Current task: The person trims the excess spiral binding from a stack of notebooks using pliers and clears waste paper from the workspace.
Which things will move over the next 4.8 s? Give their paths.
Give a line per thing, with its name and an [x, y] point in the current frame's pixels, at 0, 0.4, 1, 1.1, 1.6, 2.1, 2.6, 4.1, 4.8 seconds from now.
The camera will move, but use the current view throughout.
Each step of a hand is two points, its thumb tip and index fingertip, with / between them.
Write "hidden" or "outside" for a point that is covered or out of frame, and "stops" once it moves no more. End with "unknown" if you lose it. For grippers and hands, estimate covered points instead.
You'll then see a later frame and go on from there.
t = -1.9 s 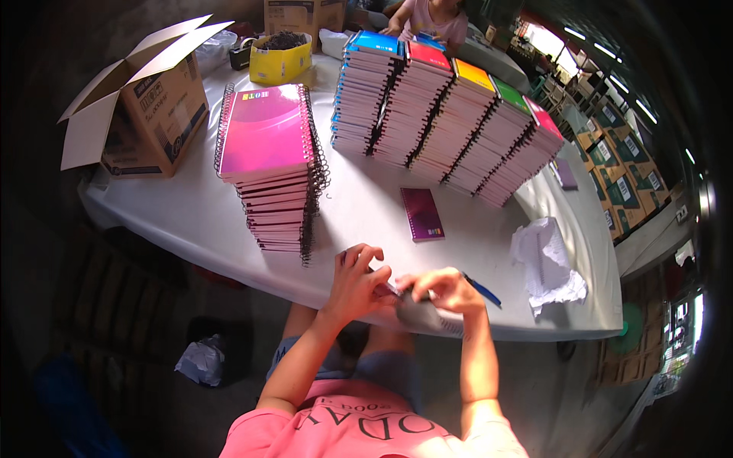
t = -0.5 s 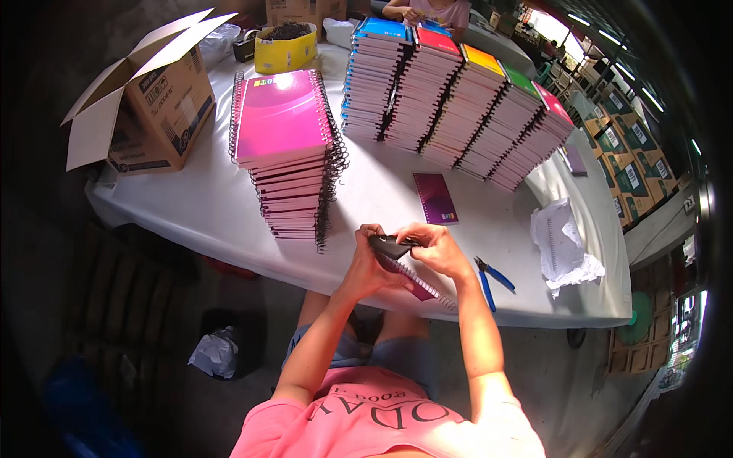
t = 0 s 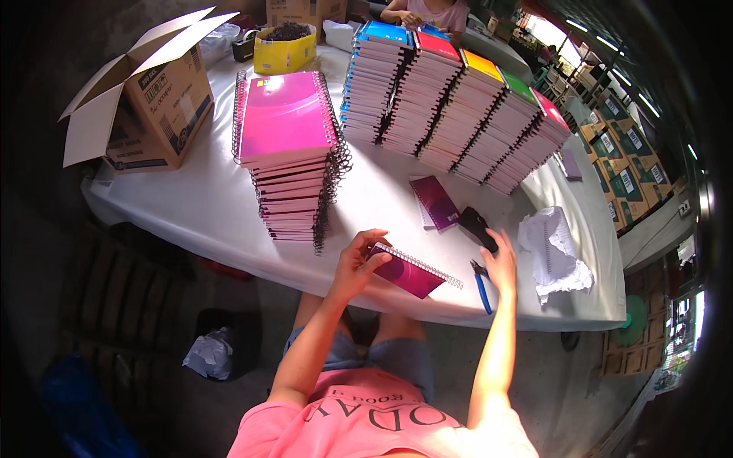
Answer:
magenta spiral notebook: [405, 273] [407, 252] [397, 247] [401, 240] [418, 243] [429, 139] [277, 113] stops
magenta spiral notebook: [434, 203] [434, 203] [434, 203] [434, 203] [434, 203] [434, 203] [434, 203] [392, 261] [392, 266]
blue-handled pliers: [481, 283] [487, 275] [415, 280] [411, 284] [477, 275] hidden hidden [481, 279] [481, 279]
left hand: [391, 253]/[383, 243] [388, 252]/[377, 250] [393, 258]/[389, 253] [392, 259]/[389, 253] [385, 234]/[370, 221] [289, 209]/[212, 164] [287, 153]/[235, 120] [397, 272]/[388, 256] [414, 272]/[393, 260]
right hand: [482, 251]/[488, 231] [480, 289]/[490, 271] [407, 298]/[411, 271] [411, 297]/[405, 278] [464, 274]/[480, 254] [449, 109]/[455, 84] [366, 78]/[384, 60] [522, 251]/[534, 244] [536, 243]/[537, 247]

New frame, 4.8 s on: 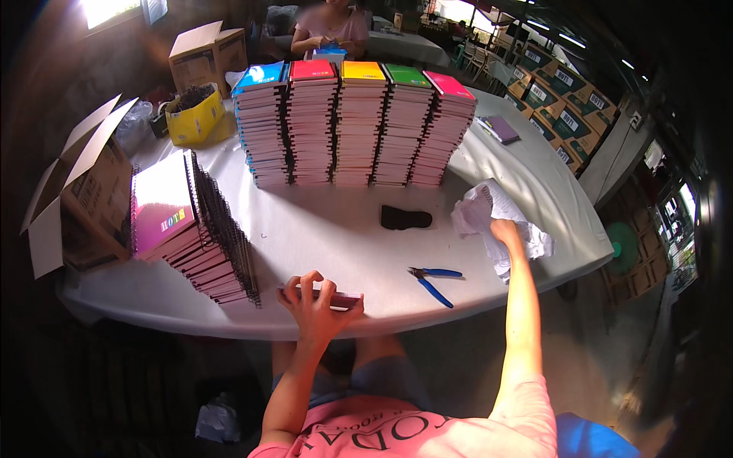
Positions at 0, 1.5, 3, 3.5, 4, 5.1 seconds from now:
magenta spiral notebook: [326, 299] [331, 288] [321, 274] stops
crumpled white paper: [499, 224] [499, 224] [518, 220] [271, 333] [218, 376] [224, 415]
black spiral binding coil: [490, 206] [383, 292] [388, 269] hidden hidden hidden
left hand: [357, 296]/[330, 292] [366, 298]/[342, 285] [363, 260]/[331, 233] [263, 336]/[260, 318] [197, 398]/[195, 357] [237, 424]/[228, 427]
right hand: [488, 221]/[493, 223] [376, 307]/[368, 285] [522, 202]/[519, 200] [312, 383]/[307, 328] [219, 376]/[218, 370] [316, 396]/[291, 358]

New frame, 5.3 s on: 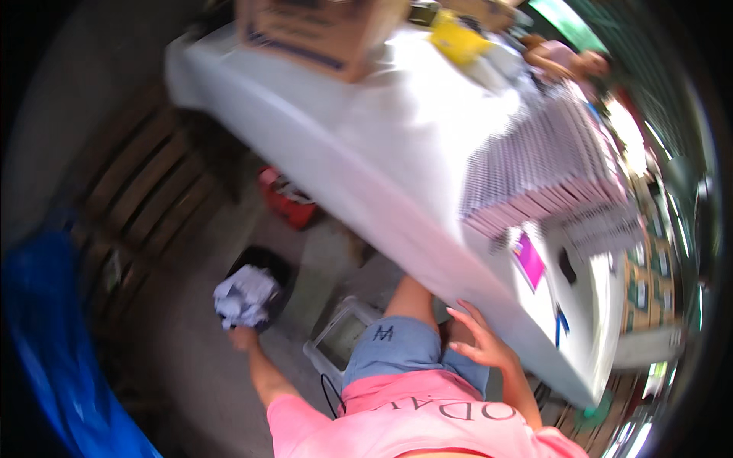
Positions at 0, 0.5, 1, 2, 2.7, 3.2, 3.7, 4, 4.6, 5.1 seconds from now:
magenta spiral notebook: [528, 260] [528, 260] [527, 258] [522, 297] [529, 301] [527, 303] [522, 288] [530, 299] [529, 299] [540, 276]
black rubber pad: [567, 267] [567, 267] [567, 267] [567, 267] [537, 278] [576, 327] [538, 306] [553, 294] [544, 242] [544, 242]
black spiral binding coil: hidden [548, 280] [550, 271] [542, 325] [545, 333] [541, 330] [543, 330] [537, 313] [535, 300] [548, 275]
left hand: [245, 325]/[242, 327] [244, 316]/[230, 312] [490, 313]/[506, 299] [527, 317]/[530, 292] [530, 317]/[530, 291] [528, 318]/[527, 292] [530, 309]/[524, 281] [535, 305]/[524, 262] [533, 294]/[525, 262] [537, 282]/[543, 271]
right hand: [455, 349]/[453, 312] [550, 301]/[554, 282] [553, 277]/[551, 260] [561, 301]/[563, 289] [543, 291]/[546, 269] [565, 327]/[568, 321] [546, 309]/[542, 299] [551, 297]/[554, 286] [550, 285]/[567, 263] [564, 322]/[570, 309]

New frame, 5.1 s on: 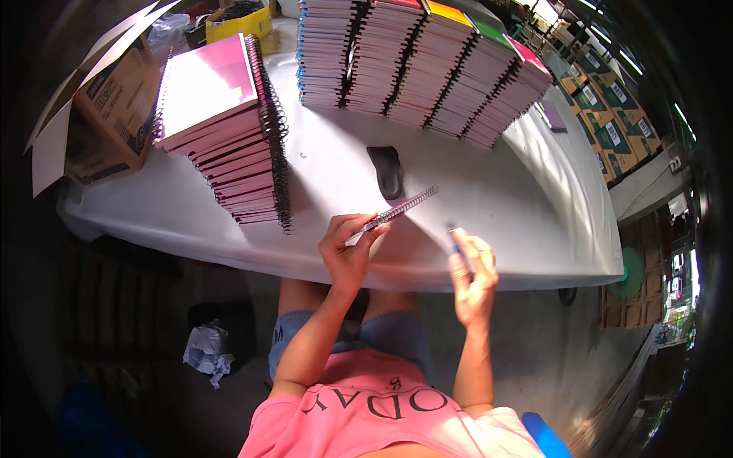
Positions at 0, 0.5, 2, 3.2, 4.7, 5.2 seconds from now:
magenta spiral notebook: [387, 216] [386, 203] [240, 67] [196, 106] [215, 87] [223, 91]
blue-handled pliers: [460, 248] [408, 269] [464, 237] stops
stack of magenta spiral notebooks: [231, 140] [231, 140] [231, 140] [233, 167] [228, 182] [230, 181]
left hand: [382, 227]/[373, 214] [378, 233]/[378, 220] [294, 270]/[289, 273] [237, 228]/[239, 205] [130, 120]/[179, 105] [130, 138]/[166, 94]
right hand: [453, 256]/[457, 234] [407, 269]/[397, 248] [265, 18]/outside [324, 186]/[312, 183] [243, 131]/[298, 76] [265, 142]/[342, 72]

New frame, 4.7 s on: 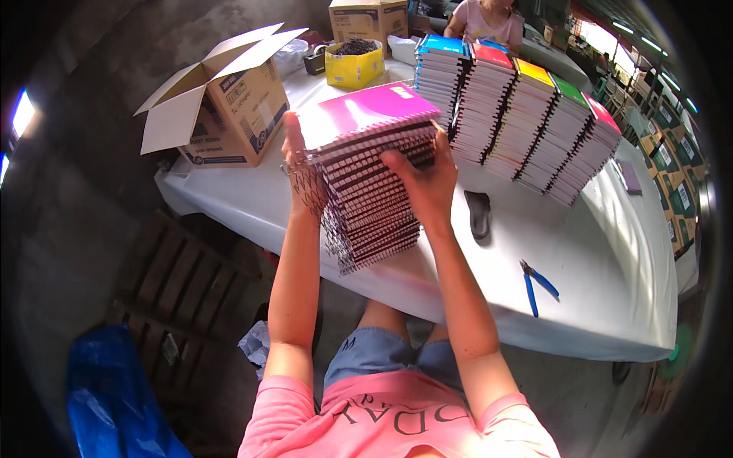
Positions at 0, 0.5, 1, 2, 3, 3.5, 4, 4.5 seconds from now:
magenta spiral notebook: [366, 113] [375, 117] [358, 123] [337, 113] [334, 107] [331, 108] [331, 108] [324, 116]
stack of magenta spiral notebooks: [366, 183] [373, 180] [368, 183] [353, 176] [351, 172] [349, 178] [345, 180] [355, 183]
left hand: [282, 118]/[320, 120] [291, 130]/[312, 108] [295, 128]/[293, 100] [318, 201]/[321, 192] [312, 208]/[327, 197] [326, 206]/[330, 193] [331, 202]/[336, 192] [355, 280]/[339, 259]
right hand: [379, 151]/[420, 119] [396, 163]/[454, 122] [434, 132]/[437, 97] [404, 217]/[401, 180] [348, 257]/[423, 206] [359, 268]/[426, 208] [358, 265]/[418, 206] [518, 282]/[549, 256]

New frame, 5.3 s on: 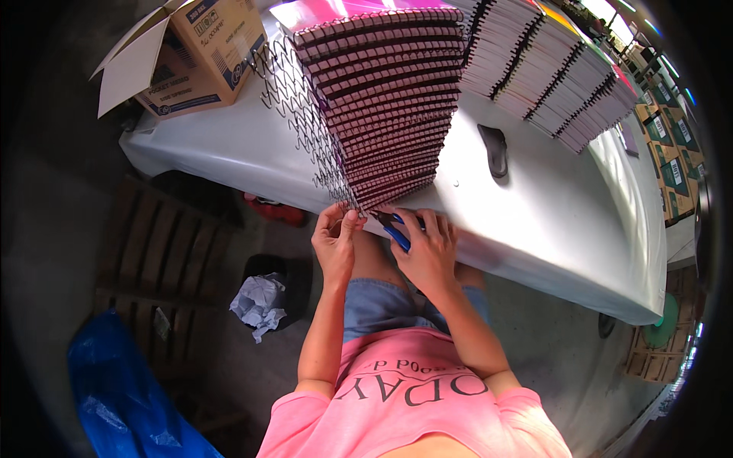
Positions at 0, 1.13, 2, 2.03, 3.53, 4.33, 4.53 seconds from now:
left hand: [354, 212]/[348, 204] [353, 213]/[348, 206] [354, 214]/[351, 206] [355, 215]/[350, 205] [349, 206]/[346, 199] [329, 209]/[341, 202] [317, 203]/[335, 199]
right hand: [399, 241]/[398, 211] [390, 240]/[393, 218] [386, 234]/[386, 212] [387, 235]/[386, 213] [389, 233]/[392, 214] [394, 231]/[390, 208] [398, 226]/[403, 199]

